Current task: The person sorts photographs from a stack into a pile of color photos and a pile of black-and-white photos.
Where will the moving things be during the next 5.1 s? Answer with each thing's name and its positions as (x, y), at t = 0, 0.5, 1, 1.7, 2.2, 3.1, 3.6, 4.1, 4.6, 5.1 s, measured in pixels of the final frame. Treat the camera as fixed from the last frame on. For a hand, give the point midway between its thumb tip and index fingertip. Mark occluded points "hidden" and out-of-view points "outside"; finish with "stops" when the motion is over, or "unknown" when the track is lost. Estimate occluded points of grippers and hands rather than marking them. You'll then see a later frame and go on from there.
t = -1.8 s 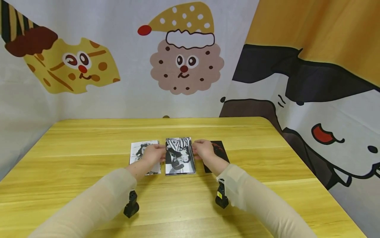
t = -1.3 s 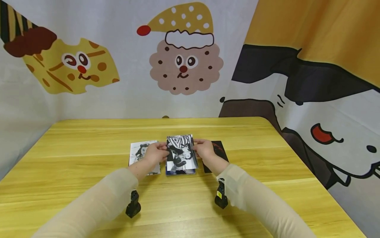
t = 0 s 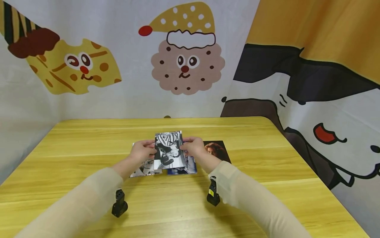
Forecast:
black-and-white photo with bold stripes: (169, 150) (164, 151) (158, 151) (151, 152) (147, 155) (146, 159) stops
left hand: (155, 146) (150, 147) (144, 148) (137, 148) (133, 149) (135, 148) (155, 147) (165, 152) stops
right hand: (181, 143) (177, 145) (172, 145) (166, 146) (163, 149) (168, 146) (182, 143) (192, 143) (195, 147) (195, 146)

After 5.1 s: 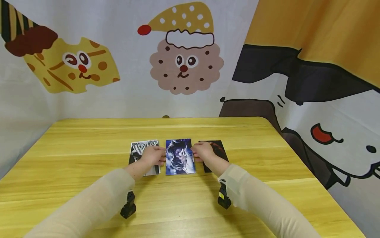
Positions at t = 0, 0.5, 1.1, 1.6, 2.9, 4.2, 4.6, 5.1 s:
blue and purple color photo: (180, 156) (181, 154) (182, 152) (185, 150) (199, 150) (213, 152) (213, 153) (215, 155)
left hand: (165, 152) (167, 151) (168, 149) (171, 148) (186, 148) (201, 149) (203, 149) (201, 146)
right hand: (193, 146) (193, 146) (193, 145) (196, 145) (211, 145) (224, 147) (226, 148) (227, 149)

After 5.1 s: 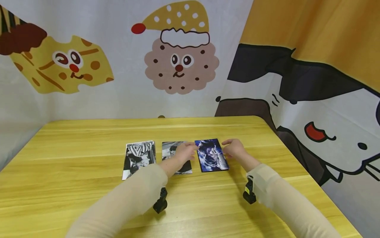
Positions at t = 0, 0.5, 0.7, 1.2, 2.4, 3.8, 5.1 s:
black-and-white portrait photo: (176, 158) (176, 158) (176, 158) (176, 158) (178, 152) (168, 151) (150, 153)
left hand: (198, 146) (177, 142) (168, 145) (161, 151) (164, 146) (152, 147) (135, 150)
right hand: (224, 148) (209, 146) (203, 147) (191, 150) (191, 147) (180, 145) (164, 147)

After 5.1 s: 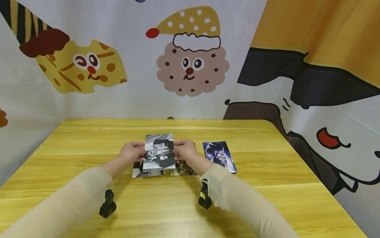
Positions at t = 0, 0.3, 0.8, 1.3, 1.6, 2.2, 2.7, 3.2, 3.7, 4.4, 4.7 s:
black-and-white portrait photo: (159, 153) (154, 154) (148, 156) (148, 159) stops
color photo of an outdoor scene: (183, 163) (183, 163) (183, 163) (183, 163) (183, 163) (183, 163) (183, 163) (187, 159) (186, 154) (189, 152) (192, 151)
left hand: (145, 149) (140, 150) (135, 153) (133, 151) (141, 150) (165, 152) (169, 154) (170, 152) (171, 149) (174, 147) (177, 145)
right hand: (173, 147) (169, 149) (164, 151) (164, 151) (171, 150) (191, 148) (197, 150) (197, 148) (196, 147) (199, 145) (203, 145)

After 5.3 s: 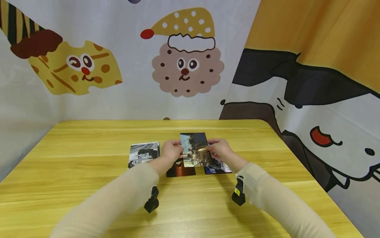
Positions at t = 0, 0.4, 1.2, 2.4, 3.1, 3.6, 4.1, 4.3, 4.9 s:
color photo of an outdoor scene: (195, 150) (205, 149) (215, 154) (214, 160) stops
dark red and orange color photo: (180, 166) (180, 166) (180, 166) (180, 166) (178, 159) (178, 155) (182, 153) (186, 153) (194, 151)
left hand: (182, 145) (191, 145) (201, 149) (169, 147) (167, 149) (168, 149) (172, 146) (175, 145) (182, 144)
right hand: (208, 144) (217, 144) (226, 148) (197, 147) (193, 149) (194, 149) (197, 145) (200, 145) (208, 143)

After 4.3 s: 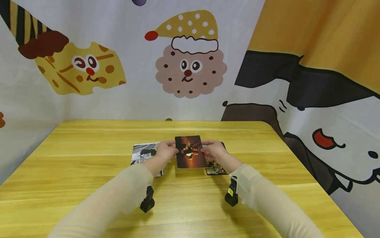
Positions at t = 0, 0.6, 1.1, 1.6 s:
dark red and orange color photo: (190, 152) (197, 150) (208, 150) (214, 152)
left hand: (177, 146) (184, 145) (194, 143) (200, 147)
right hand: (202, 146) (210, 144) (218, 145) (225, 146)

